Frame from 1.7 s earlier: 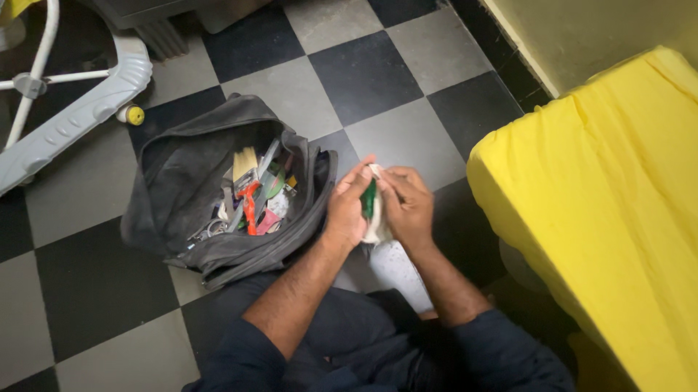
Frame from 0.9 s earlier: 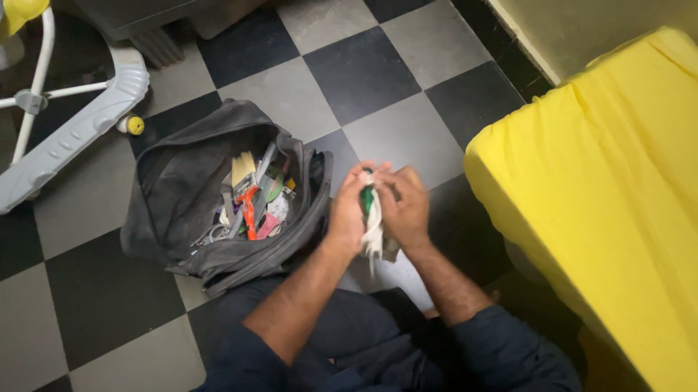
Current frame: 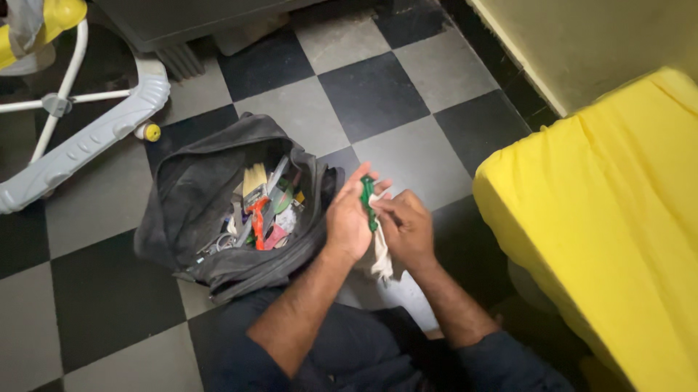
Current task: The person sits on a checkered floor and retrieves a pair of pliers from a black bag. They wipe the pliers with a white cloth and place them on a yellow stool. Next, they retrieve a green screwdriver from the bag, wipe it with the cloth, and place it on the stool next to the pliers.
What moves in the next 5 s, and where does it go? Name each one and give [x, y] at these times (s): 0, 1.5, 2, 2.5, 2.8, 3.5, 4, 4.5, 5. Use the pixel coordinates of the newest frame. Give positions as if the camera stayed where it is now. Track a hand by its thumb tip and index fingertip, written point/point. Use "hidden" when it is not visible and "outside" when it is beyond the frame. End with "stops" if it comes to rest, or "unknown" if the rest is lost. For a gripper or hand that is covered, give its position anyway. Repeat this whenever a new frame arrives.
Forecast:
green-handled screwdriver: [373, 221] [383, 227] [355, 226] [364, 228] [378, 226] [360, 220] [383, 220] [381, 213] [360, 209]
white cloth: [382, 249] [388, 247] [380, 270] [379, 247] [388, 247] [372, 258] [390, 236] [389, 238] [377, 237]
left hand: [357, 184]/[367, 166] [382, 195]/[394, 178] [342, 176]/[350, 164] [363, 184]/[374, 171] [372, 189]/[389, 173] [341, 176]/[359, 166] [386, 198]/[381, 168] [379, 209]/[371, 160] [352, 180]/[356, 165]
right hand: [377, 211]/[375, 201] [396, 198]/[394, 185] [365, 230]/[356, 217] [378, 211]/[372, 200] [389, 202]/[386, 190] [368, 219]/[362, 209] [394, 196]/[394, 186] [394, 202]/[384, 193] [379, 206]/[375, 190]

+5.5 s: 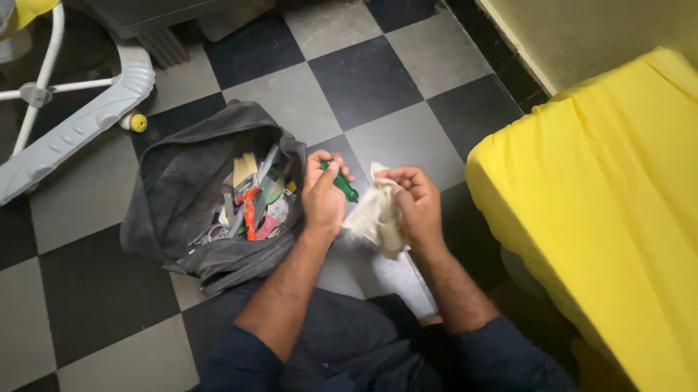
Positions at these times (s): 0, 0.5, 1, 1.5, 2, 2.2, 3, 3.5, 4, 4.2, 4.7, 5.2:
green-handled screwdriver: [350, 194] [359, 187] [371, 191] [375, 183] [377, 188] [376, 189] [371, 188] [370, 194] [374, 196] [378, 194] [373, 193] [372, 190]
white cloth: [378, 213] [422, 207] [387, 244] [398, 228] [404, 245] [405, 245] [393, 233] [403, 257] [406, 247] [403, 247] [399, 250] [397, 244]
left hand: [335, 165]/[328, 156] [339, 173]/[336, 167] [363, 187]/[371, 163] [367, 178]/[363, 160] [371, 184]/[374, 155] [373, 182]/[374, 164] [378, 178]/[367, 177] [374, 179]/[372, 171] [365, 176]/[364, 163] [368, 179]/[368, 162] [371, 174]/[363, 167] [373, 176]/[365, 172]
right hand: [396, 190]/[390, 174] [368, 198]/[363, 178] [376, 203]/[379, 184] [381, 194]/[385, 181] [383, 200]/[375, 203] [379, 203]/[373, 204] [373, 204]/[382, 194] [375, 218]/[369, 201] [378, 210]/[379, 213] [380, 206]/[380, 212] [379, 206]/[379, 211] [375, 205]/[376, 217]

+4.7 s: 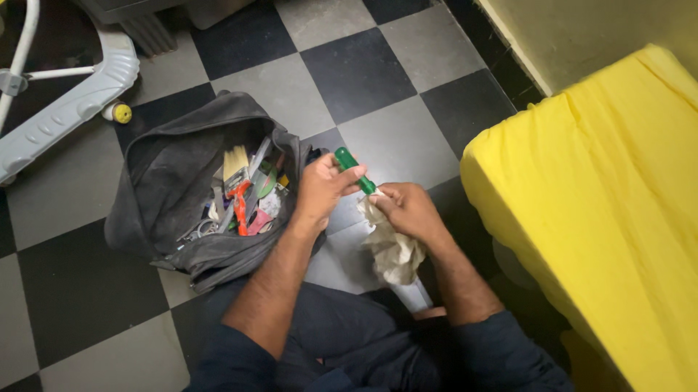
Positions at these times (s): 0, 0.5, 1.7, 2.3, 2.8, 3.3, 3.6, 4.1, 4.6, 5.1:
green-handled screwdriver: [366, 185] [365, 182] [358, 183] [353, 177] [347, 175] [340, 174] [341, 170] [339, 170] [339, 170] [289, 144]
white cloth: [393, 243] [391, 237] [388, 244] [388, 238] [385, 238] [382, 240] [384, 242] [385, 243] [388, 245] [405, 232]
left hand: [365, 166]/[356, 159] [367, 168]/[359, 164] [356, 165]/[357, 153] [356, 162]/[347, 159] [347, 155]/[334, 149] [340, 148]/[327, 146] [340, 153]/[333, 144] [337, 151]/[325, 148] [333, 147]/[325, 142] [278, 132]/[270, 123]
right hand: [373, 198]/[373, 203] [368, 197]/[370, 210] [369, 203]/[365, 212] [366, 201]/[363, 210] [364, 202]/[361, 212] [361, 205]/[357, 213] [366, 201]/[360, 209] [364, 202]/[359, 213] [367, 201]/[361, 212] [390, 190]/[385, 195]

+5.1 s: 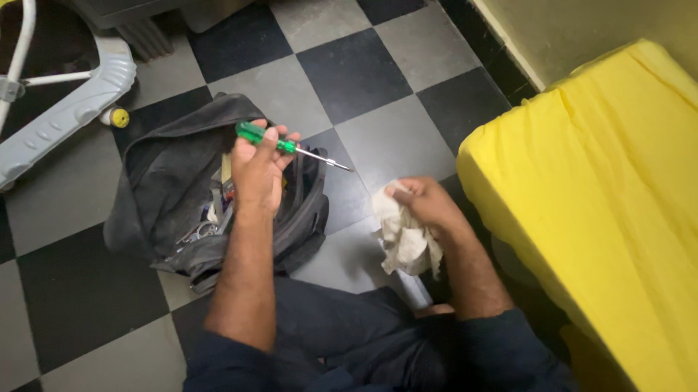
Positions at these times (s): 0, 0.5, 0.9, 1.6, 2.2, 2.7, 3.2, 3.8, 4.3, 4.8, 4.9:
green-handled screwdriver: [288, 146] [355, 168] [340, 164] [392, 193] [378, 172] [365, 170] [383, 172] [378, 174] [348, 155] [384, 180] [386, 180]
white cloth: [405, 232] [382, 183] [394, 201] [402, 175] [405, 190] [378, 219] [400, 226] [390, 229] [403, 207] [393, 196] [395, 197]
left hand: [277, 135]/[269, 125] [342, 163]/[333, 158] [325, 155]/[318, 153] [393, 201]/[380, 197] [369, 181]/[356, 174] [347, 174]/[342, 171] [370, 175]/[363, 160] [373, 177]/[370, 162] [354, 165]/[359, 155] [379, 194]/[385, 185] [381, 195]/[382, 177]
right hand: [389, 191]/[384, 196] [384, 188]/[375, 165] [407, 172]/[395, 158] [438, 158]/[428, 146] [415, 163]/[429, 158] [381, 186]/[380, 163] [394, 180]/[393, 165] [385, 187]/[385, 171] [411, 167]/[415, 152] [392, 179]/[385, 167] [402, 172]/[397, 161]

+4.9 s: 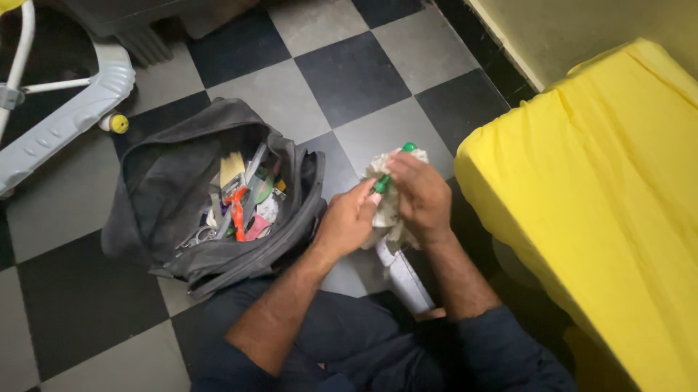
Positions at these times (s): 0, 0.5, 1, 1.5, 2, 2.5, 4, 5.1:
green-handled screwdriver: [382, 184] [365, 171] [391, 194] [382, 182] [389, 194] [385, 186] [366, 178] [376, 179]
white cloth: [390, 200] [381, 199] [407, 197] [372, 228] [401, 204] [390, 208] [376, 234] [391, 203]
left hand: [377, 198]/[378, 181] [356, 194]/[360, 179] [386, 206]/[381, 192] [372, 195]/[374, 200] [387, 200]/[383, 217] [374, 194]/[378, 218] [364, 187]/[371, 175] [375, 186]/[376, 186]
right hand: [397, 175]/[391, 165] [359, 202]/[353, 191] [422, 158]/[420, 148] [381, 185]/[380, 172] [414, 166]/[414, 152] [397, 172]/[400, 158] [373, 191]/[373, 178] [416, 171]/[416, 155]

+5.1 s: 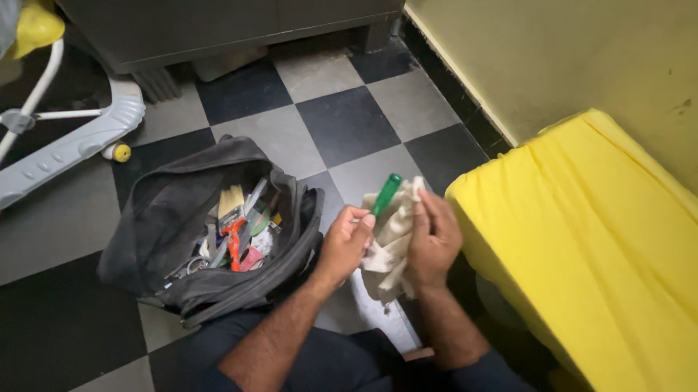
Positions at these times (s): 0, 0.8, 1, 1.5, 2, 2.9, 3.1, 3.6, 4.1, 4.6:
green-handled screwdriver: [374, 213] [371, 214] [370, 214] [372, 213] [380, 223] [467, 289] [506, 300] [627, 359] [660, 382] [649, 382]
white cloth: [390, 235] [369, 253] [376, 238] [384, 257] stops
left hand: [373, 219]/[373, 220] [369, 221]/[367, 214] [370, 220]/[367, 213] [370, 221]/[368, 212] [374, 236]/[375, 226] [476, 218]/[485, 215] [515, 229]/[521, 232] [656, 300]/[644, 303] [683, 334]/[661, 330] [672, 342]/[644, 334]
right hand: [414, 207]/[414, 193] [382, 227]/[379, 226] [348, 259]/[357, 236] [395, 211]/[404, 185] [412, 218]/[407, 192] [438, 348]/[468, 330] [480, 357]/[513, 342] outside outside outside

